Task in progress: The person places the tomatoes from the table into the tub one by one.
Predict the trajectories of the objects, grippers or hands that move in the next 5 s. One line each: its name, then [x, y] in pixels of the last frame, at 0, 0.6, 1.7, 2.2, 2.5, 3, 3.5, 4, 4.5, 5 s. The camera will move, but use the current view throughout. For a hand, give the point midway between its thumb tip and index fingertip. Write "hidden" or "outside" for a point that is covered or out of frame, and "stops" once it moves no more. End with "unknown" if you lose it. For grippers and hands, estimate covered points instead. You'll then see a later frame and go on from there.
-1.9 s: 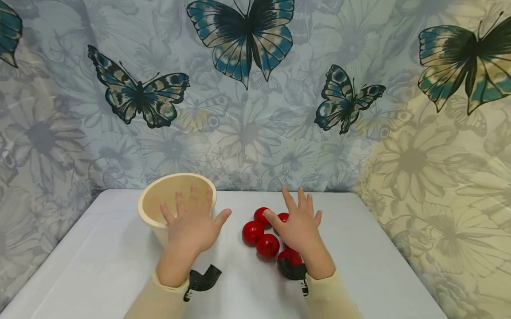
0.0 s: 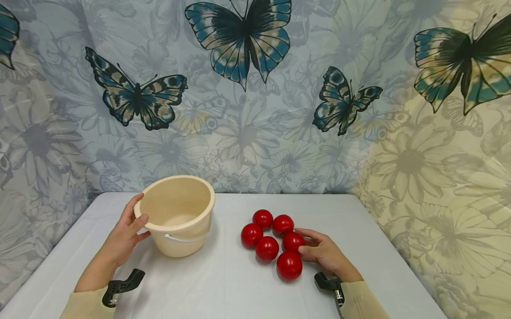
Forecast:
red tomato: [293, 242] [294, 242] [297, 242] [300, 239] [305, 238] [309, 235] [319, 227] [296, 210] [243, 194] [197, 191]
right hand: [303, 241] [302, 241] [307, 239] [312, 235] [317, 233] [322, 230] [334, 222] [312, 203] [257, 185] [208, 183]

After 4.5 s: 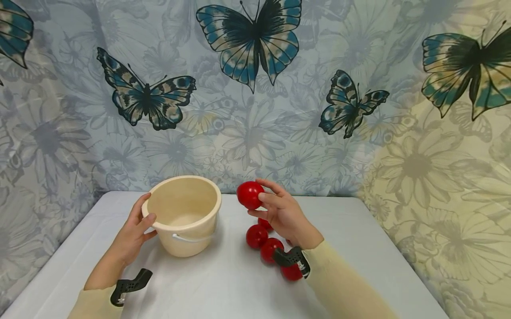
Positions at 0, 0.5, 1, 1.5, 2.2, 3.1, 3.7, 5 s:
red tomato: [251, 195] [206, 191] [192, 194] [190, 195] [198, 219] hidden hidden hidden
right hand: [264, 186] [216, 183] [201, 186] [200, 186] [199, 190] [271, 201] [343, 211] [312, 228]

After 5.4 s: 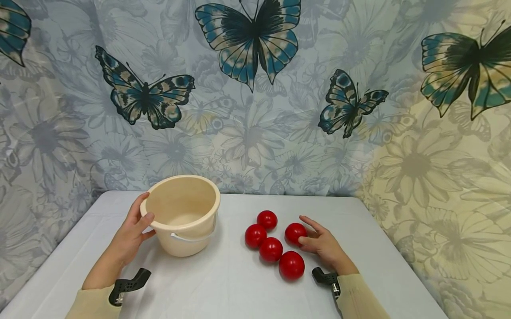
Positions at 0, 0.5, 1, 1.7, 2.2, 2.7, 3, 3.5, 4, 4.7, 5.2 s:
red tomato: [296, 234] [297, 235] [301, 234] [312, 226] [296, 201] [242, 180] [212, 175] [199, 183] [170, 224] stops
right hand: [306, 229] [305, 233] [310, 230] [326, 221] [310, 194] [254, 172] [223, 168] [210, 177] [212, 182] [223, 180] [281, 196]

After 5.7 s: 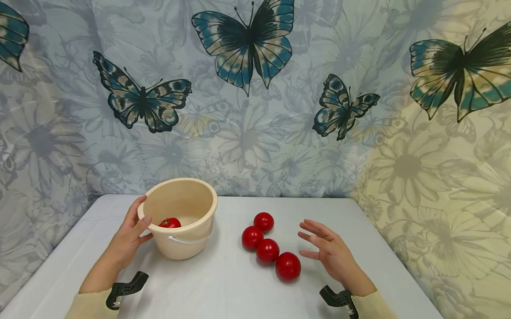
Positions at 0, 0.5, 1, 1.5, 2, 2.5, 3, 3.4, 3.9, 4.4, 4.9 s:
red tomato: [287, 267] [287, 267] [287, 267] [287, 267] [287, 267] [288, 267] [292, 263] [294, 260] [297, 256] [298, 256] [302, 252]
right hand: [313, 228] [313, 241] [308, 248] [303, 253] [298, 257] [294, 264] [300, 259] [302, 256] [305, 252] [307, 250] [311, 246]

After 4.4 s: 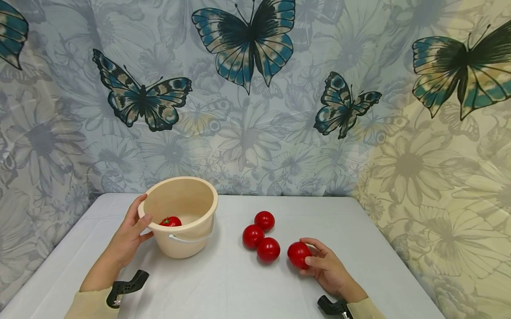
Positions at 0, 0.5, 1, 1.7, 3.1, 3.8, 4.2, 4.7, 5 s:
red tomato: [299, 255] [303, 251] [305, 249] [306, 249] [311, 227] [287, 195] [260, 179] [225, 170] [211, 172]
right hand: [309, 250] [313, 246] [315, 245] [316, 244] [323, 221] [298, 188] [268, 171] [230, 162] [215, 164]

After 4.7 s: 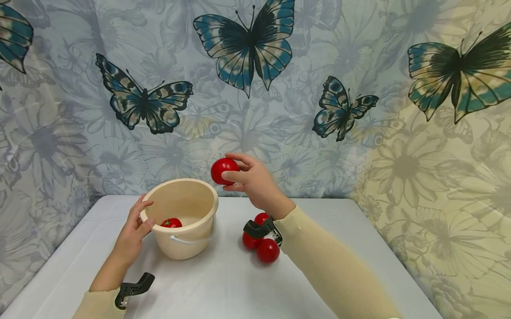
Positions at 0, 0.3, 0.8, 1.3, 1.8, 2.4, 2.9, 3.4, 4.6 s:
red tomato: [225, 172] [212, 174] [200, 182] [191, 217] stops
right hand: [230, 164] [216, 166] [202, 175] [205, 177] [216, 173] [256, 181] [300, 208] [305, 229] [296, 243]

